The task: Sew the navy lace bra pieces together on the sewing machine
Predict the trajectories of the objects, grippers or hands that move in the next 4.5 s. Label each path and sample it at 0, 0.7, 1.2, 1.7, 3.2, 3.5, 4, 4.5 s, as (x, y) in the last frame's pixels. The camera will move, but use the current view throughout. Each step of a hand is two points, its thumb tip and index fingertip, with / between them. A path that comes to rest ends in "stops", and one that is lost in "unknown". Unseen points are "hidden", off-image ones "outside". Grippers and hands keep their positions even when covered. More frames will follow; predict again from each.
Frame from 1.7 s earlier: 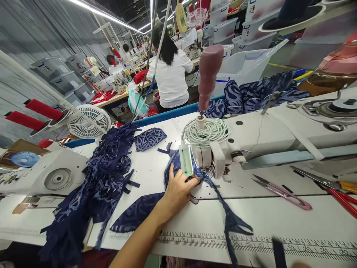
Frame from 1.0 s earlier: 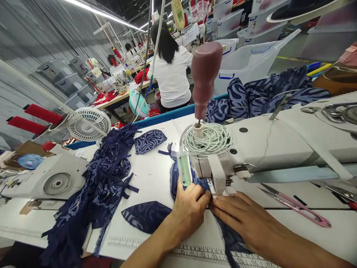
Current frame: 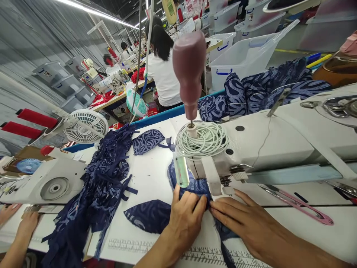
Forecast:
navy lace bra: (187, 192) (188, 192) (186, 191) (184, 192) (178, 191) (177, 190) (183, 193) (179, 194)
left hand: (201, 202)/(206, 198) (201, 205)/(209, 196) (200, 199)/(209, 191) (195, 192)/(206, 186) (198, 194)/(209, 192) (201, 193)/(209, 188) (197, 202)/(197, 184) (203, 197)/(207, 192)
right hand: (236, 219)/(210, 212) (237, 226)/(211, 213) (234, 221)/(209, 210) (228, 211)/(205, 197) (221, 217)/(207, 204) (226, 213)/(215, 211) (229, 198)/(217, 196) (219, 205)/(210, 201)

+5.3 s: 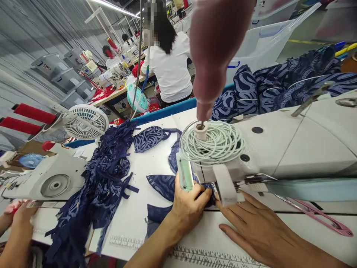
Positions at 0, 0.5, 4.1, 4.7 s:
right hand: (224, 218)/(215, 204) (220, 216)/(210, 196) (221, 198)/(212, 192) (221, 199)/(213, 190)

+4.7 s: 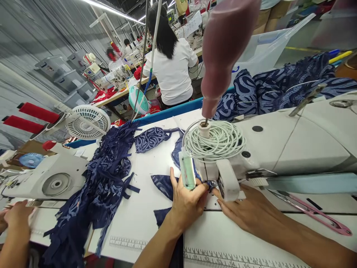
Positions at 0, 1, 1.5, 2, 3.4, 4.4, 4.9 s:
left hand: (200, 190)/(207, 190) (204, 188)/(207, 185) (202, 186)/(208, 186) (201, 183)/(207, 183) (205, 184)/(209, 185) (202, 194)/(211, 186) (200, 198)/(209, 190)

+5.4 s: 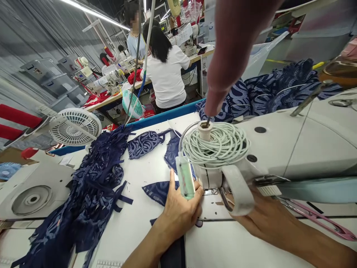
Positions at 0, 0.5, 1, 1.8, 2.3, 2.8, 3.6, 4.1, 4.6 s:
navy lace bra: (170, 190) (170, 190) (170, 193) (162, 220) (158, 221) (186, 239) (187, 226) (187, 221) (186, 227)
pink thread snips: (319, 220) (319, 220) (319, 220) (319, 220) (284, 230) (249, 241) (221, 258) hidden hidden
left hand: (195, 200)/(205, 188) (194, 199)/(204, 188) (199, 191)/(201, 187) (170, 242)/(173, 232) (158, 231)/(159, 228) (215, 266)/(205, 243) (203, 246)/(208, 248) (199, 244)/(205, 247) (203, 248)/(204, 251)
right hand: (239, 204)/(223, 203) (246, 196)/(232, 192) (237, 194)/(226, 194) (181, 227)/(174, 209) (266, 223)/(247, 215) (261, 265)/(252, 247) (218, 261)/outside unknown

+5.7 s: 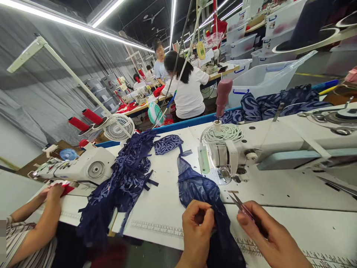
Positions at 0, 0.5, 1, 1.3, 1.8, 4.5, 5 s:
navy lace bra: (204, 197) (197, 199) (191, 202) (193, 203) (194, 204) hidden hidden
pink thread snips: (244, 208) (255, 203) (264, 199) (272, 197) stops

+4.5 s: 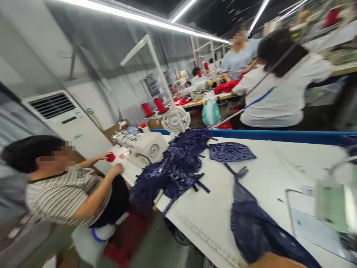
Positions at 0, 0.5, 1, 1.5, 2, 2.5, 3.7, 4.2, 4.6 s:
navy lace bra: hidden hidden (243, 243) (230, 209) (289, 256) (284, 251) outside outside outside

